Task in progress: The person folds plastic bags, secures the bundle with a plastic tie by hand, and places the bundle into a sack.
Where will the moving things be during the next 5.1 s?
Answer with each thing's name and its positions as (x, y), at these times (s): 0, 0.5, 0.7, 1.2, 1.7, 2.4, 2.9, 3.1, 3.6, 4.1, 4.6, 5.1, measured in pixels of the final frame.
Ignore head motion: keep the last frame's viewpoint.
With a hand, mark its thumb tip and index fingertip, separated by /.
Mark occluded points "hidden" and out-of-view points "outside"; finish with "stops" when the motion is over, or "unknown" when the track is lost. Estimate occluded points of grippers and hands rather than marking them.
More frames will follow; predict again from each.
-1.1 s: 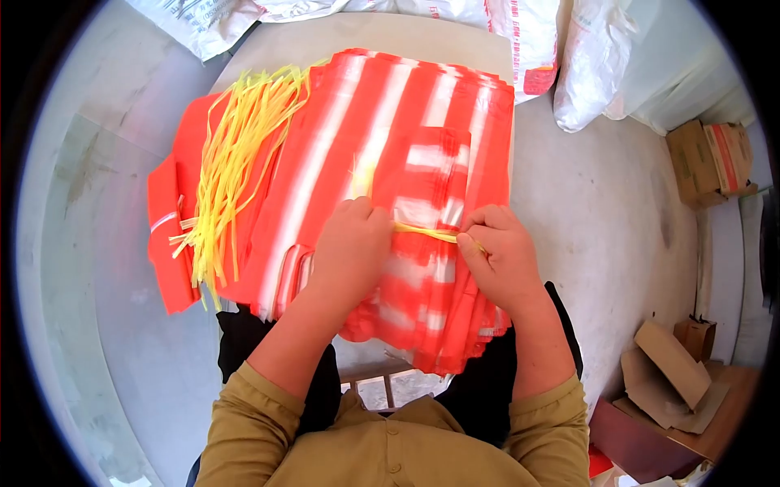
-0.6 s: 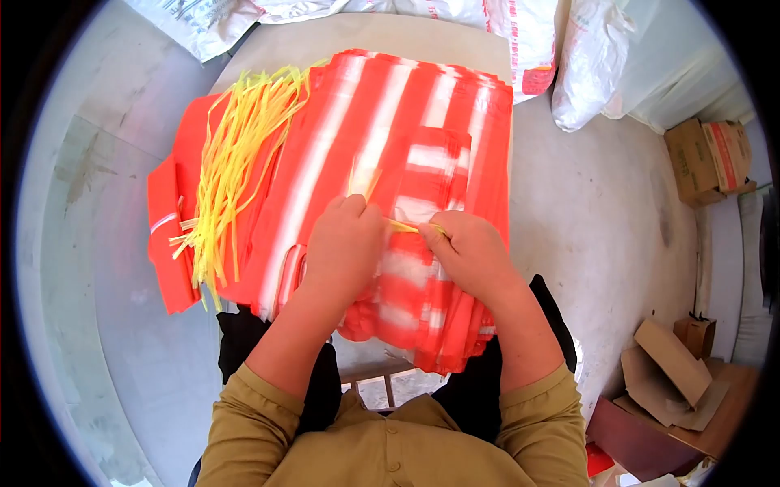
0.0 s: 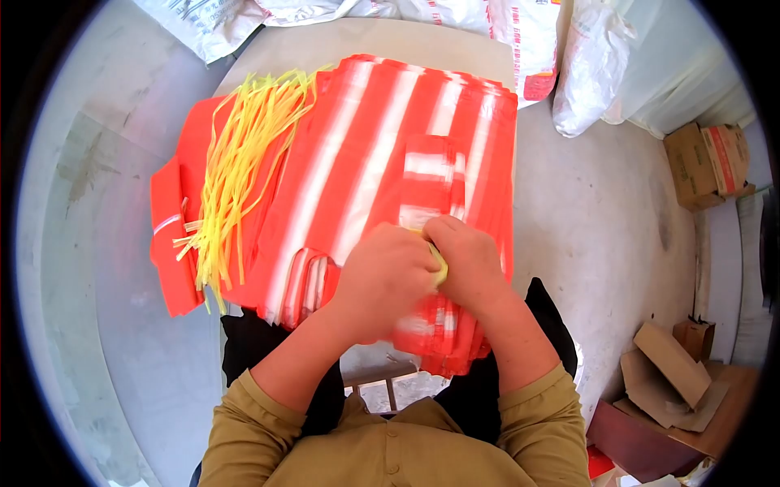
folded red-and-white striped bag bundle: (429, 243) (417, 248) (416, 249) (416, 247) (415, 248) (417, 253) (417, 253) (417, 253) (413, 255) (404, 262) (433, 256) (442, 260)
yellow plastic tie: (435, 258) (426, 245) (422, 237) (416, 231) (418, 236) (418, 248) (414, 247) (413, 248) (403, 251) (402, 255) (430, 247) (440, 255)
left hand: (423, 274)/(431, 263) (404, 248)/(405, 240) (408, 245)/(405, 242) (410, 254)/(404, 248) (411, 251)/(405, 246) (405, 245)/(400, 247) (397, 236)/(392, 239) (390, 231)/(379, 230) (399, 271)/(386, 248) (399, 255)/(404, 245) (420, 271)/(428, 258) (411, 260)/(428, 262)
right hand: (421, 247)/(432, 242) (416, 249)/(421, 244) (418, 250)/(422, 246) (424, 240)/(412, 225) (417, 246)/(413, 231) (425, 255)/(414, 240) (429, 263)/(427, 258) (443, 266)/(433, 259) (436, 259)/(429, 224) (428, 242)/(453, 190) (464, 243)/(479, 202) (474, 232)/(490, 193)

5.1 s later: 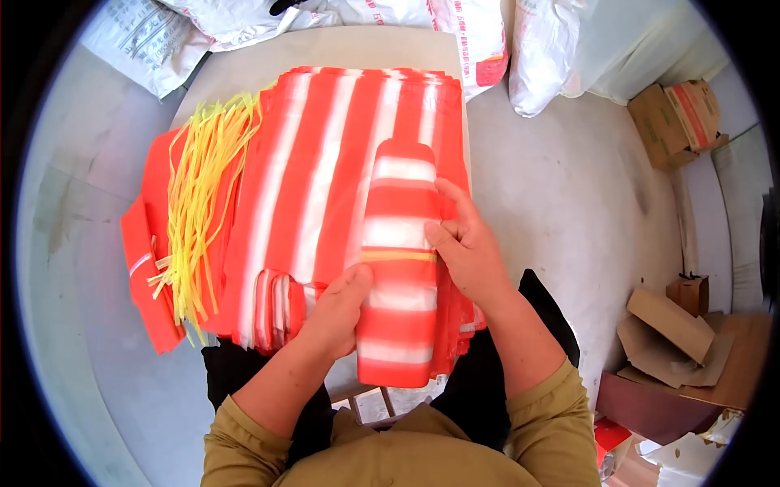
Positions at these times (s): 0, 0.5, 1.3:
folded red-and-white striped bag bundle: (400, 261) (415, 268) (415, 282)
yellow plastic tie: (397, 256) (417, 256) (415, 271)
left hand: (368, 266)/(388, 265) (409, 314)/(405, 288) (402, 333)/(401, 308)
right hand: (426, 228)/(440, 185) (453, 234)/(475, 180) (459, 202)/(467, 175)

